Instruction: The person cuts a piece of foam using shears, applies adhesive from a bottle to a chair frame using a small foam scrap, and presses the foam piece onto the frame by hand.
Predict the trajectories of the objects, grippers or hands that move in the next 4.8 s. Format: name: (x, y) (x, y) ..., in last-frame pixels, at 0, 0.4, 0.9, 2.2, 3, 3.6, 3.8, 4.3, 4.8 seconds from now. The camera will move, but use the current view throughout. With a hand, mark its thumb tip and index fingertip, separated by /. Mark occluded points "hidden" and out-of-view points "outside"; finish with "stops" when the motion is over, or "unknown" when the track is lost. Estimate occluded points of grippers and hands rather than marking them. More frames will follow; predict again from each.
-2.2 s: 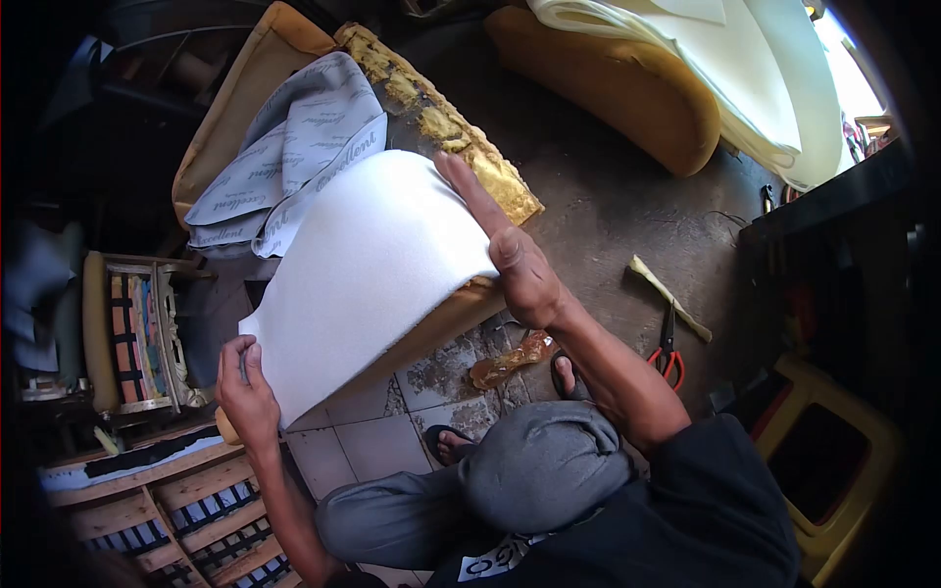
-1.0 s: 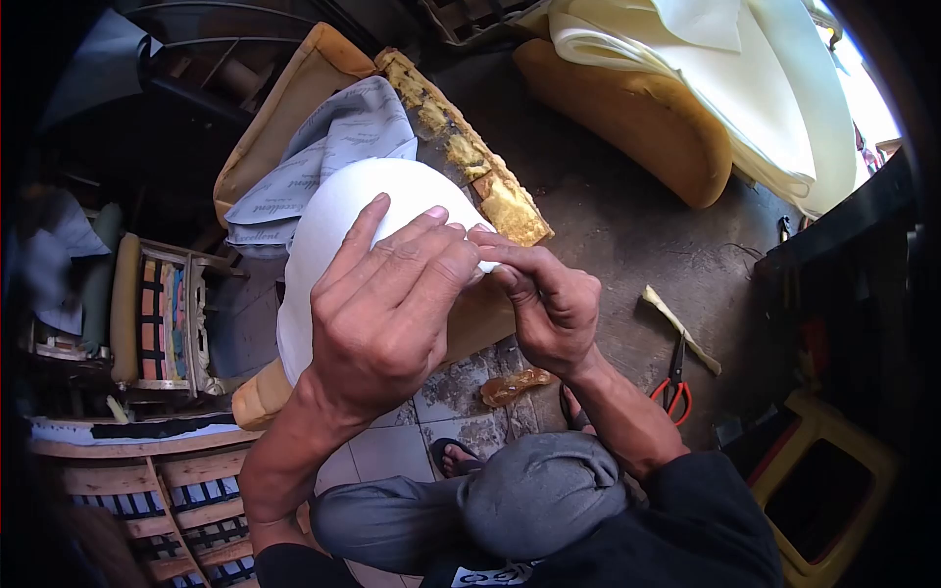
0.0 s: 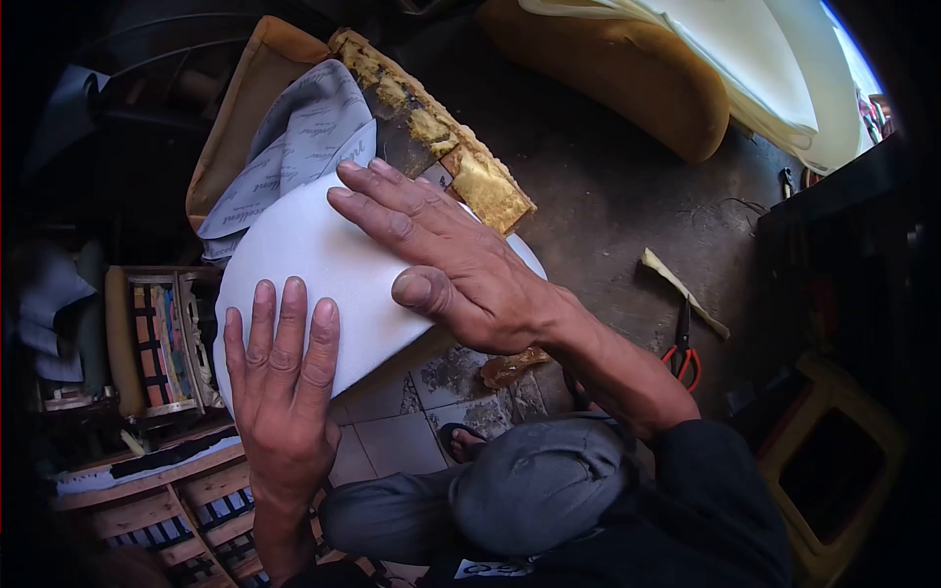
white foam sheet: (353, 287) (392, 270) (400, 264) (397, 269) (395, 266) (396, 268) (400, 265) (399, 272) (379, 265)
left hand: (285, 374)/(329, 297) (304, 391)/(311, 312) (304, 391)/(313, 311) (305, 394)/(308, 317) (304, 395)/(309, 317) (304, 393)/(308, 320) (305, 401)/(308, 319) (361, 143)/(343, 164) (331, 117)/(317, 164)
right hand: (404, 303)/(348, 188) (507, 277)/(477, 220) (504, 314)/(508, 257) (527, 296)/(528, 257) (553, 292)/(556, 256) (546, 299)/(543, 275) (558, 263)/(554, 246) (539, 231)/(518, 222) (513, 245)/(529, 214)

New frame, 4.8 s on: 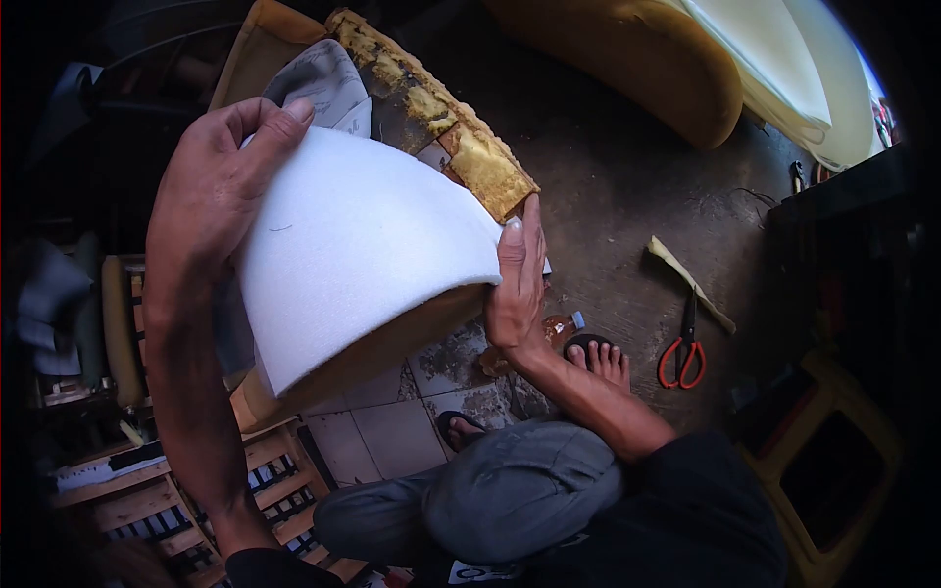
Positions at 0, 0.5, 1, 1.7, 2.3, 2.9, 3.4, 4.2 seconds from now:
white foam sheet: (368, 250) (336, 265) (375, 232) (372, 248) (386, 253) (390, 231) (381, 86) (362, 146)
plastic bottle of amber glue: (529, 341) (529, 341) (529, 341) (529, 341) (529, 341) (529, 341) (529, 341) (505, 345)
left hand: (311, 89)/(300, 142) (294, 135)/(273, 181) (416, 309)/(457, 222) (393, 322)/(363, 234) (397, 343)/(378, 265) (387, 279)/(393, 198) (447, 161)/(467, 61) (505, 367)/(484, 353)
right hand: (514, 229)/(532, 196) (406, 275)/(333, 167) (462, 308)/(462, 215) (391, 229)/(350, 129) (476, 321)/(462, 219) (522, 268)/(538, 209) (541, 320)/(528, 295) (662, 261)/(670, 244)

